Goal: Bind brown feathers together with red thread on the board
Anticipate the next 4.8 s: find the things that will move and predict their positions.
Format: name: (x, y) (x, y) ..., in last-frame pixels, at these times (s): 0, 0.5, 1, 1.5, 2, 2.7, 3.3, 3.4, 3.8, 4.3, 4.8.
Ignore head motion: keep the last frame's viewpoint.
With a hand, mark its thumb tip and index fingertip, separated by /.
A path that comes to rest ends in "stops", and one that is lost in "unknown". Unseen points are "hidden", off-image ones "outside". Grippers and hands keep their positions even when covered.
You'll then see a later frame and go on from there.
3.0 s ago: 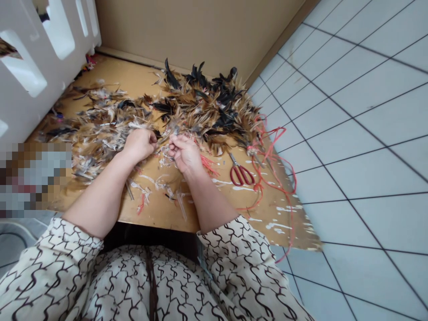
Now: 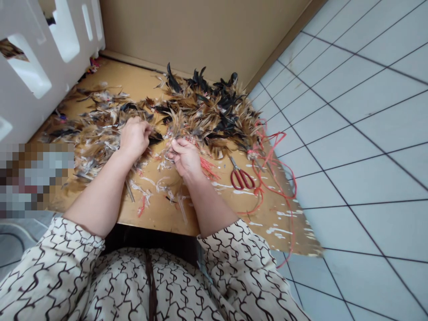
bunch of brown feathers: (176, 129) (173, 130) (169, 131) (166, 132) (175, 127) (182, 126) (179, 127) (173, 127) (164, 132) (172, 128) (175, 126)
left hand: (147, 133)/(152, 134) (149, 124)/(146, 122) (152, 126)/(150, 124) (161, 130)/(158, 128) (172, 144)/(167, 140) (165, 147)/(165, 142) (154, 138)/(158, 135) (156, 139)/(159, 136) (157, 136)/(159, 132) (163, 129)/(158, 127) (175, 141)/(171, 140)
right hand: (165, 139)/(173, 145) (164, 139)/(171, 144) (161, 142)/(167, 146) (160, 142)/(168, 147) (169, 137)/(176, 141) (176, 135)/(183, 139) (173, 137)/(178, 141) (168, 139)/(174, 143) (159, 145)/(165, 148) (167, 139)/(174, 143) (170, 137)/(177, 142)

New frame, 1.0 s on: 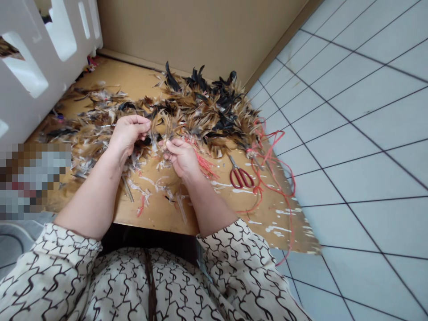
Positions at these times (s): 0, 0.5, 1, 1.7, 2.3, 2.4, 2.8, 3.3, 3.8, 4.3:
bunch of brown feathers: (169, 130) (165, 131) (174, 126) (181, 126) (178, 126) (172, 126) (164, 131) (171, 127) (174, 125) (174, 124)
left hand: (151, 125)/(149, 124) (160, 129)/(157, 128) (172, 143)/(166, 139) (165, 147)/(164, 142) (153, 138)/(157, 135) (155, 139)/(158, 135) (156, 135)/(158, 131) (162, 128)/(157, 126) (174, 140)/(170, 140) (174, 141)/(171, 140)
right hand: (160, 141)/(166, 146) (159, 141)/(167, 147) (168, 137)/(175, 140) (175, 134)/(182, 138) (172, 137)/(178, 140) (167, 139)/(173, 142) (158, 145)/(165, 147) (166, 139)/(173, 143) (169, 137)/(176, 142) (168, 137)/(175, 140)

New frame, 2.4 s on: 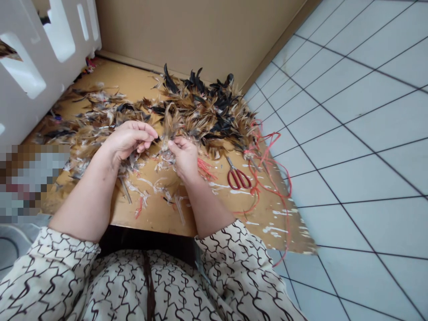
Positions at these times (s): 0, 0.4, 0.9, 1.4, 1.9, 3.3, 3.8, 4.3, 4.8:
bunch of brown feathers: (170, 128) (162, 133) (169, 128) (172, 126) (172, 126) (171, 129) (172, 128) stops
left hand: (153, 140)/(156, 137) (154, 137)/(156, 133) (160, 130)/(155, 127) (172, 141)/(168, 141) (172, 142)/(169, 141) (169, 141)/(167, 149) (166, 144)/(173, 149) (171, 141)/(167, 138) (174, 139)/(167, 139)
right hand: (165, 140)/(171, 143) (156, 146)/(163, 148) (164, 140)/(171, 144) (167, 138)/(174, 143) (166, 138)/(173, 141) (166, 140)/(169, 145) (165, 141)/(168, 143) (168, 139)/(171, 142) (167, 138)/(173, 142)

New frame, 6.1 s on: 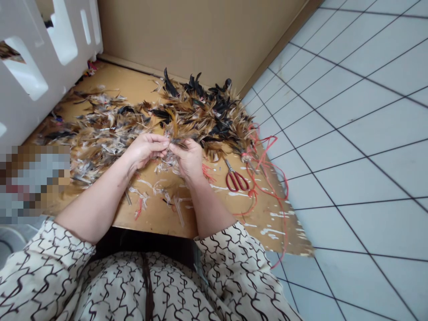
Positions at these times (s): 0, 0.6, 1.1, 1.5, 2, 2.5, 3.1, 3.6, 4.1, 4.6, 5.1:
bunch of brown feathers: (175, 130) (175, 131) (176, 130) (177, 129) (172, 132) (151, 121) (159, 97) (184, 80) (179, 109) (166, 130) (166, 130)
left hand: (174, 147)/(169, 143) (173, 148)/(165, 147) (175, 149)/(171, 148) (174, 148)/(170, 150) (167, 146)/(166, 151) (152, 141)/(151, 141) (163, 119)/(161, 129) (185, 104)/(187, 111) (182, 125)/(178, 134) (161, 145)/(157, 150) (160, 145)/(156, 150)
right hand: (165, 144)/(173, 142) (165, 145)/(168, 141) (166, 141)/(171, 145) (167, 137)/(172, 143) (161, 141)/(170, 144) (190, 146)/(191, 148) (159, 164)/(159, 145) (152, 169)/(145, 159) (164, 152)/(160, 148) (203, 159)/(205, 155) (204, 196)/(202, 196)

